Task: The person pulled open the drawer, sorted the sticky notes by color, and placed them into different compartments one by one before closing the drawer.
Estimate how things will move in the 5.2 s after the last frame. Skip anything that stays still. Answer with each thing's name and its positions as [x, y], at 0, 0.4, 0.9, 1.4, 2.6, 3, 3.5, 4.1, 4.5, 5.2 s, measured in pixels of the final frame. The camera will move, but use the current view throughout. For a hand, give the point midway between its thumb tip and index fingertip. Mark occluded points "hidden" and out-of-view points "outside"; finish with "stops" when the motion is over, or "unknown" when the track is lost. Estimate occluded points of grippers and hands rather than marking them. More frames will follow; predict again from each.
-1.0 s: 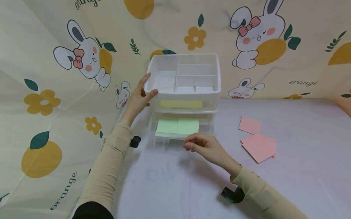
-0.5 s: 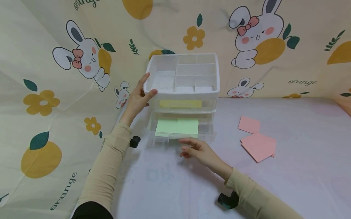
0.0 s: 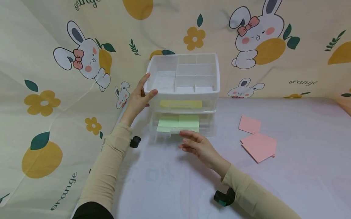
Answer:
clear drawer with green notes: [183, 124] [184, 119] [184, 116] stops
clear plastic drawer: hidden [178, 127] [178, 127] [178, 127] [184, 128] [183, 133] [183, 139] stops
right hand: [185, 136] [184, 126] [185, 120] [187, 124] [192, 131] [191, 139] [189, 152] [187, 153] [207, 134] [250, 127]

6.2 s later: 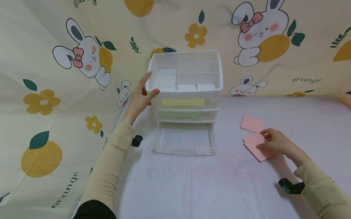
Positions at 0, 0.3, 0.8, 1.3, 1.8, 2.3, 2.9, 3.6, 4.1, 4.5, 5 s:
pink sticky note pad: [261, 147] [260, 147] [261, 146] [258, 140] [238, 130] [206, 125] [181, 131] [172, 139] stops
right hand: [261, 140] [262, 141] [268, 136] [266, 128] [250, 119] [220, 118] [193, 124] [182, 131] [181, 131] [182, 131] [197, 124]

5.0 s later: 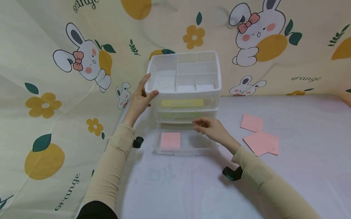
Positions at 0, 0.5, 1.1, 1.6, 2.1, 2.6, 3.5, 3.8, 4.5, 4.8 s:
pink sticky note pad: [259, 144] [259, 144] [259, 144] [258, 144] [257, 144] [259, 143] [231, 129] [212, 132] [194, 139] [192, 139]
right hand: [196, 125] [230, 122] [256, 130] [262, 137] [261, 137] [265, 132] [244, 122] [225, 125] [204, 131] [202, 133]

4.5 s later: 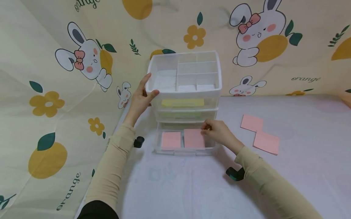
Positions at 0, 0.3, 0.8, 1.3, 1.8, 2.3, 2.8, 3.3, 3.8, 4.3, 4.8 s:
pink sticky note pad: [267, 143] [267, 143] [267, 143] [267, 143] [267, 143] [264, 143] [264, 142] [268, 142] [269, 139] [264, 137] [255, 131]
right hand: [205, 131] [202, 132] [200, 132] [215, 126] [253, 130] [269, 138] [271, 139] [276, 135] [278, 131] [272, 128] [266, 122]

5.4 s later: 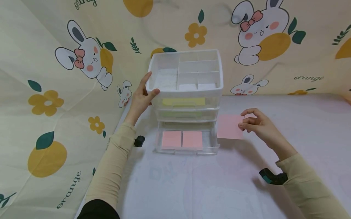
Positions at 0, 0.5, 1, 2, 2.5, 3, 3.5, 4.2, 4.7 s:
pink sticky note pad: [230, 127] [208, 129] [199, 135] [200, 140] stops
right hand: [243, 119] [221, 122] [210, 127] [210, 131] [220, 126] [248, 119] [261, 121] [263, 120] [266, 116]

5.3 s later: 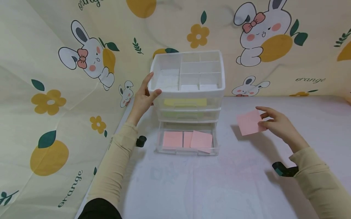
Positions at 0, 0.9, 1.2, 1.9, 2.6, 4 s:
pink sticky note pad: [250, 122] [215, 127] [200, 131] [185, 138] [187, 135] [187, 135]
right hand: [260, 114] [226, 119] [211, 124] [196, 131] [194, 138] unknown

